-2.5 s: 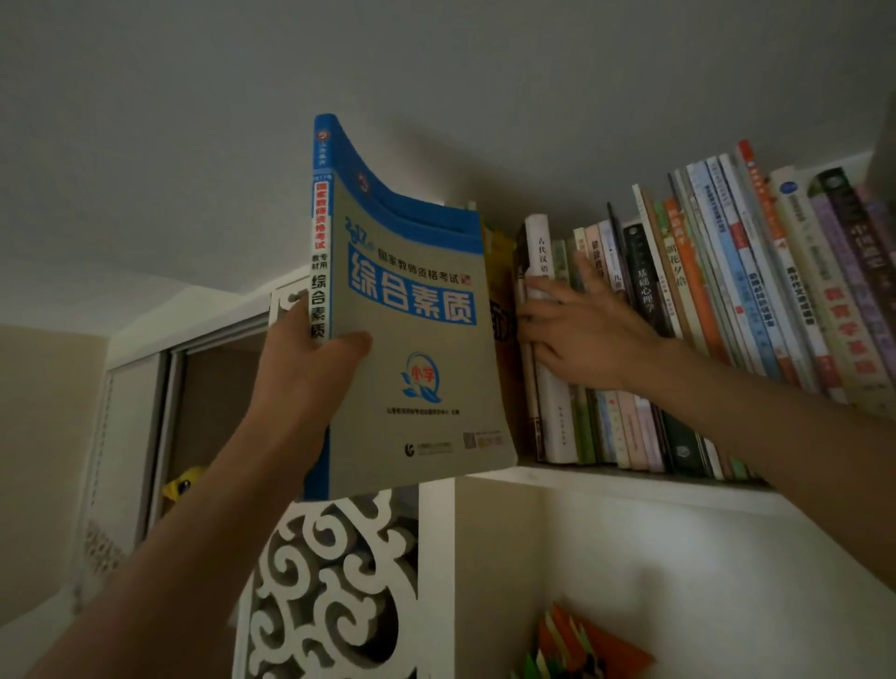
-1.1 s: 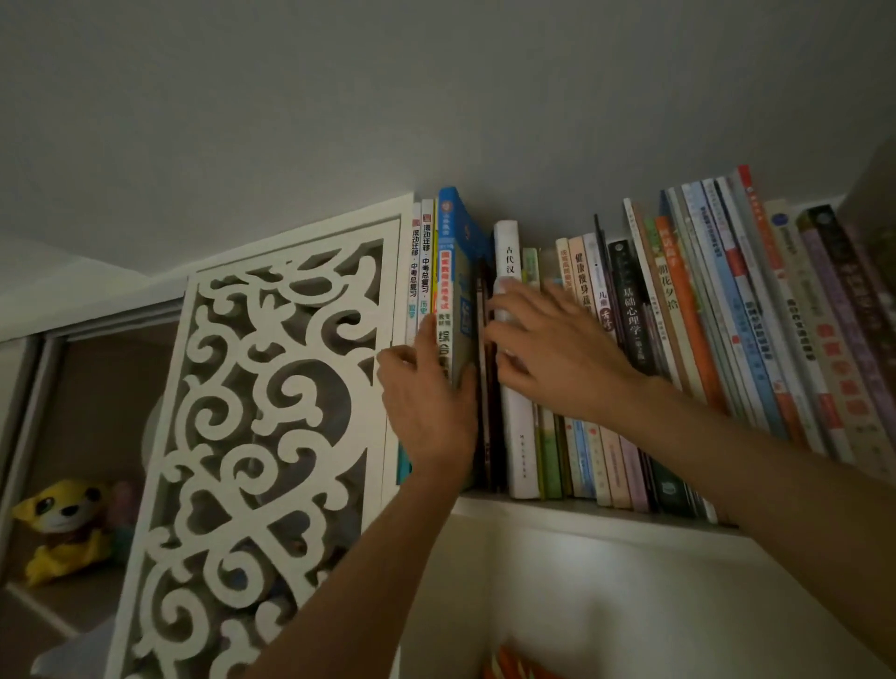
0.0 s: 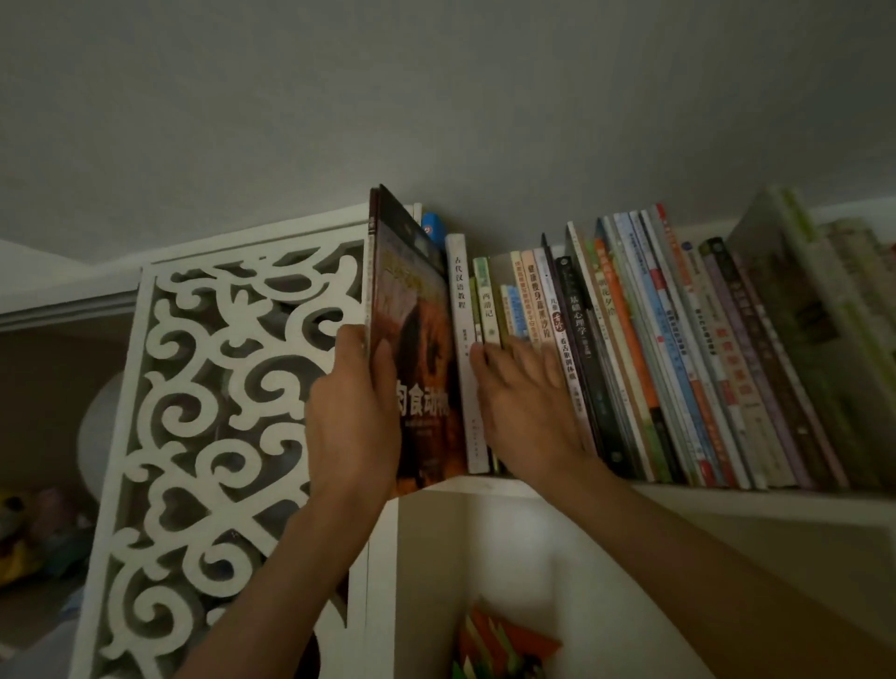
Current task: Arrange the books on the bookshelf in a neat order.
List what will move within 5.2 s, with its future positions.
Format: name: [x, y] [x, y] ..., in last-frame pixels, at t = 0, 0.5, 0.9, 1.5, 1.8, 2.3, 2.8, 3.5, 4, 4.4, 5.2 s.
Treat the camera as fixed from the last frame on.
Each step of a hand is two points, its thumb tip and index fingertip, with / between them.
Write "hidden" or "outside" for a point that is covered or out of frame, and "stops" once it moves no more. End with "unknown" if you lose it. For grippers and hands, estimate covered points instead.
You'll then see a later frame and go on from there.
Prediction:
thin books with lion cover: [409, 343] [526, 290] [840, 352] [844, 347] [775, 347] [891, 317] [825, 308] outside stops
left hand: [383, 335]/[384, 343] [481, 288]/[476, 302] outside/[895, 288] [852, 343]/[804, 280] [775, 340]/[723, 282] [852, 310]/[846, 262] [825, 322]/[791, 284] [863, 338]/[841, 332] [803, 360]/[792, 328] [787, 270]/[742, 239] [817, 267]/[786, 233]
right hand: [485, 404]/[481, 353] [572, 353]/[566, 303] outside [895, 371]/outside [812, 396]/[840, 314] [873, 369]/[890, 298] [870, 374]/[888, 295] [877, 389]/[876, 298] [861, 398]/[878, 290] [853, 398]/[886, 293] [854, 401]/[878, 296]

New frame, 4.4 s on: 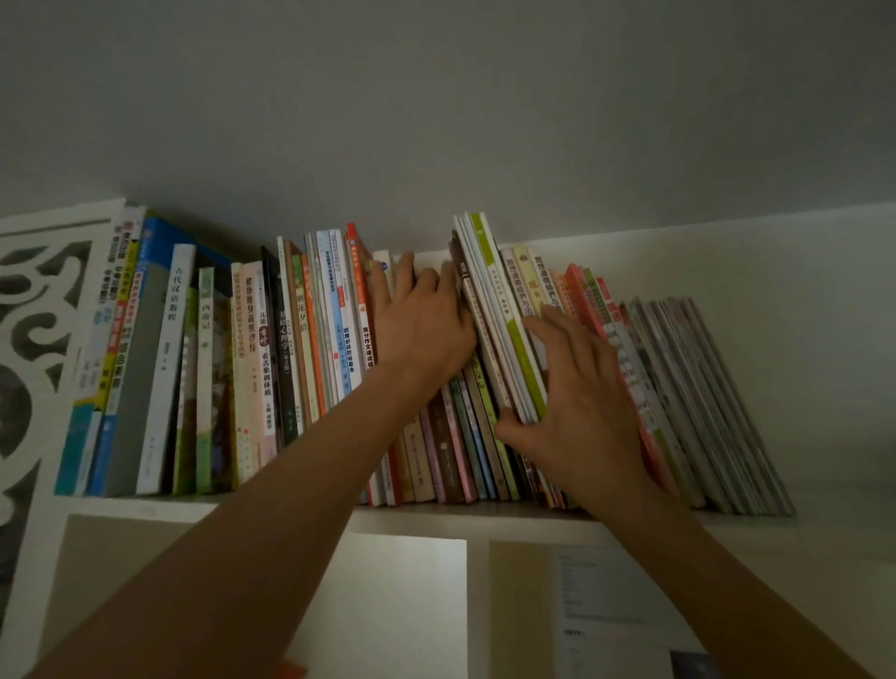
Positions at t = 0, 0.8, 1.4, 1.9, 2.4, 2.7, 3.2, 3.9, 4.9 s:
bunch of children's books with green cover: [472, 406] [472, 406] [472, 406] [451, 355] [451, 365] [415, 367] [392, 383] [401, 343] [537, 341]
bunch of thin grey booklets: [707, 406] [707, 406] [707, 406] [707, 406] [707, 406] [707, 406] [707, 406] [707, 406] [818, 435]
left hand: [469, 292]/[449, 261] [429, 289]/[440, 256] [400, 353]/[420, 325] [421, 338]/[437, 321] [502, 335]/[444, 319] [420, 289]/[395, 278] [391, 316]/[331, 267] [393, 263]/[318, 203] [523, 264]/[459, 213]
right hand: [492, 415]/[521, 316] [492, 417]/[504, 319] [412, 349]/[462, 312] [426, 362]/[464, 329] [486, 402]/[515, 311] [491, 405]/[522, 308] [476, 398]/[504, 330] [546, 427]/[633, 307] [622, 396]/[671, 301]

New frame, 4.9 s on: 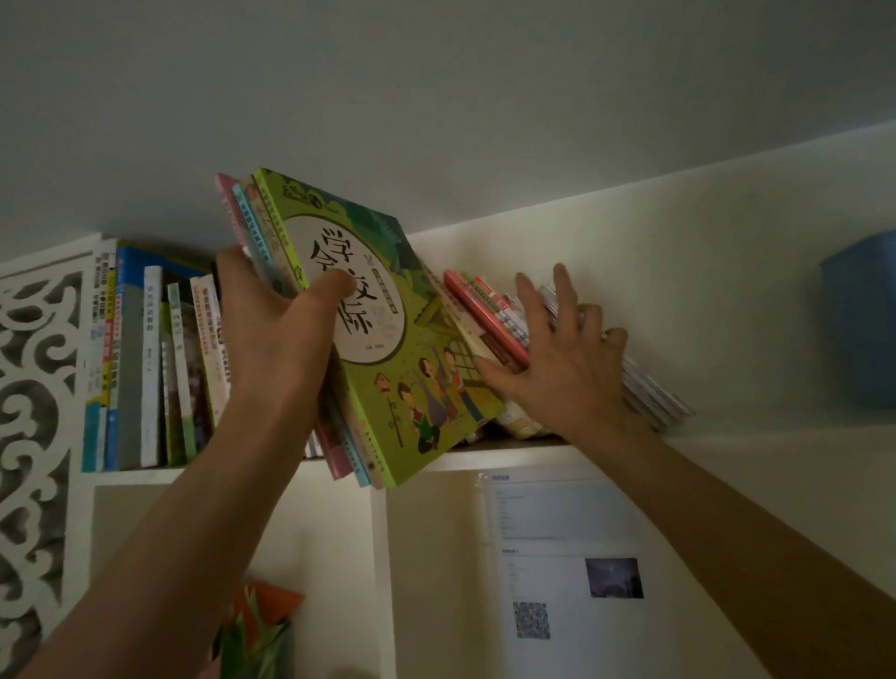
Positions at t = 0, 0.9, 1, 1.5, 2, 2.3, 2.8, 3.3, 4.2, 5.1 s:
bunch of children's books with green cover: [357, 325] [361, 300] [375, 293] [430, 209] [480, 272] [503, 316] [499, 337] [434, 341] stops
bunch of thin grey booklets: [630, 371] [526, 309] [524, 301] [581, 281] [599, 315] [606, 300] [627, 299] [600, 317] [561, 344] [538, 341]
left hand: [342, 270]/[290, 239] [347, 242]/[284, 206] [361, 230]/[303, 202] [408, 149]/[356, 126] [473, 213]/[416, 168] [497, 248]/[429, 241] [492, 273]/[430, 256] [519, 366]/[426, 304] [500, 402]/[400, 308] [513, 391]/[456, 301]
right hand: [478, 355]/[528, 273] [490, 362]/[533, 253] [487, 347]/[537, 250] [532, 324]/[592, 225] [542, 323]/[606, 220] [542, 322]/[621, 217] [560, 309]/[624, 235] [528, 314]/[587, 251] [526, 416]/[568, 290] [506, 421]/[553, 292]

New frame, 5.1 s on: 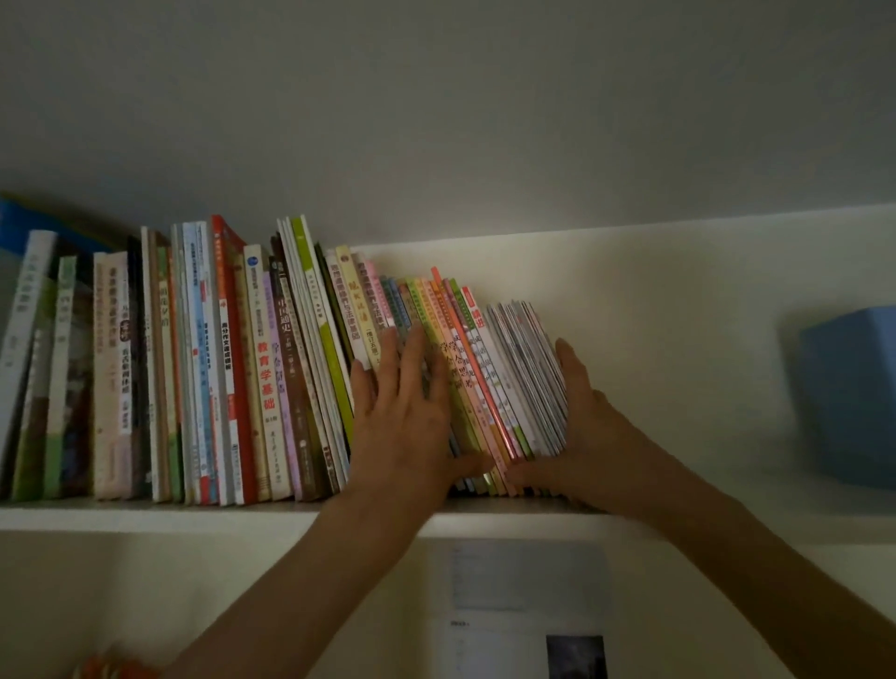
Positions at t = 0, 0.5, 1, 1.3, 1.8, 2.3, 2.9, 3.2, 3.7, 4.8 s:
left hand: [498, 437]/[440, 323] [515, 426]/[475, 313] [401, 474]/[362, 363] [362, 453]/[359, 374] [300, 395]/[312, 327] [274, 420]/[296, 338] [204, 420]/[240, 390] [223, 412]/[233, 363] [154, 389]/[171, 358] [216, 252]/[248, 252]
right hand: [489, 474]/[552, 326] [494, 464]/[533, 337] [387, 437]/[395, 392] [382, 392]/[379, 365] [347, 364]/[343, 292] [358, 356]/[357, 306] [332, 413]/[358, 386] [324, 388]/[346, 366] [250, 291]/[271, 248] [282, 261]/[262, 222]

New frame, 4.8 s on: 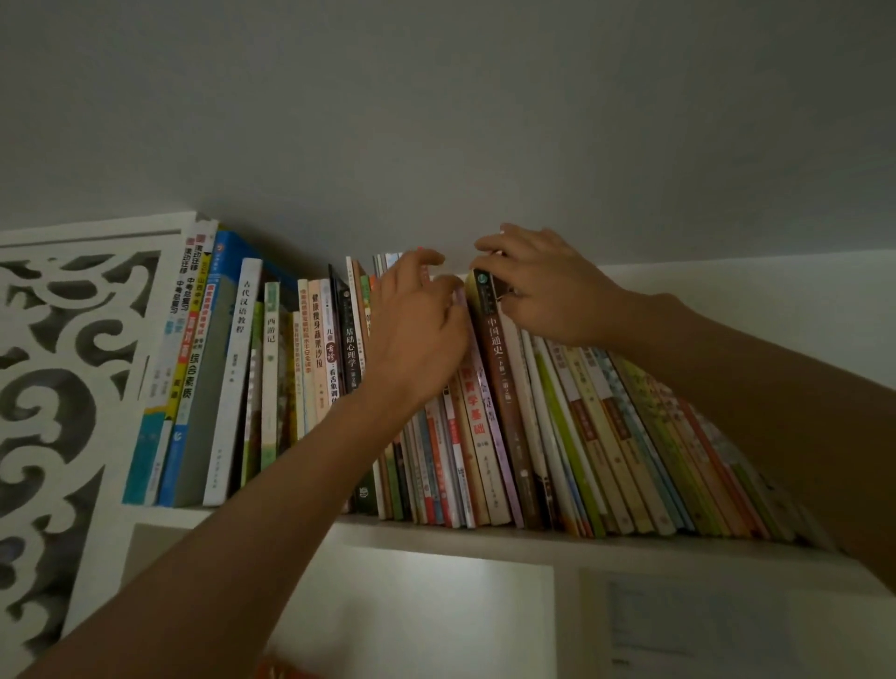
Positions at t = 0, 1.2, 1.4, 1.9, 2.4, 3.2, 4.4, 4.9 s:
purple children's book: [490, 409] [435, 385] [476, 370] [573, 366] [590, 374] [632, 359] [635, 427] [629, 430]
left hand: [458, 285]/[466, 284] [404, 301]/[398, 286] [426, 282]/[423, 265] [527, 281]/[524, 262] [547, 292]/[548, 268] [591, 280]/[593, 262] [662, 398]/[599, 314] [666, 464]/[617, 329]
right hand: [497, 292]/[466, 254] [514, 376]/[558, 312] [591, 378]/[641, 315] [618, 407]/[679, 310] [623, 402]/[677, 307] [642, 396]/[714, 292] [635, 421]/[689, 304] [748, 423]/[773, 397]

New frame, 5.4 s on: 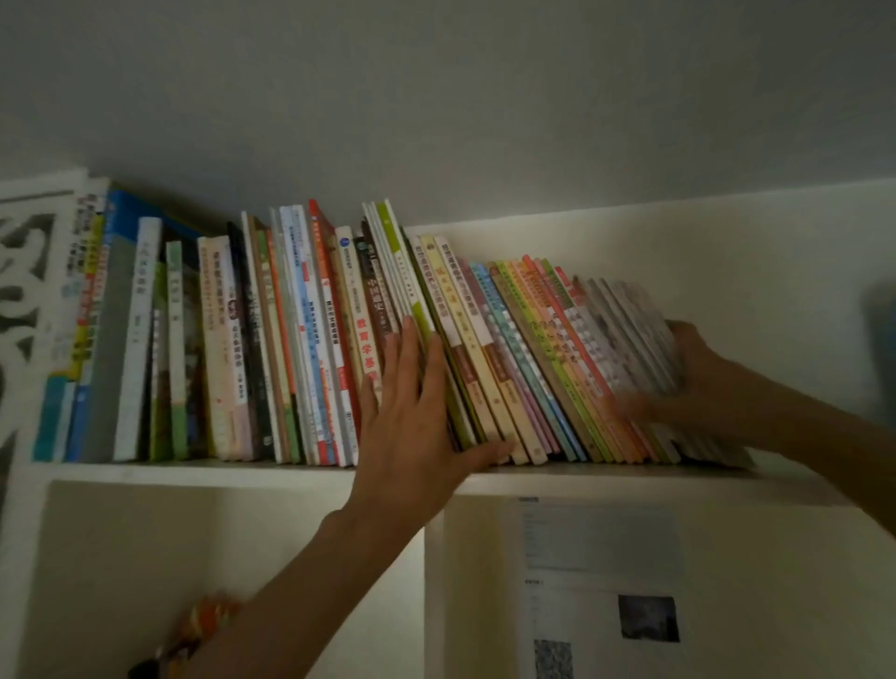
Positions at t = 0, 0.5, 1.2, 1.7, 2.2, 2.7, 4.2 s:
yellow flower book with brown spine: [381, 322] [381, 322] [381, 322] [381, 322] [378, 336] [365, 321] [153, 316]
bunch of thin grey booklets: [651, 361] [640, 358] [675, 375] stops
left hand: [520, 434]/[426, 316] [485, 432]/[419, 305] [310, 321]/[292, 247] [305, 303]/[301, 254] [375, 273]/[378, 272] [368, 277]/[357, 254] [70, 175]/[114, 175]
right hand: [604, 406]/[635, 325] [589, 372]/[660, 324] [340, 251]/[362, 230] [330, 274]/[342, 184] [391, 325]/[373, 280] [372, 326]/[371, 303] [443, 324]/[500, 283]

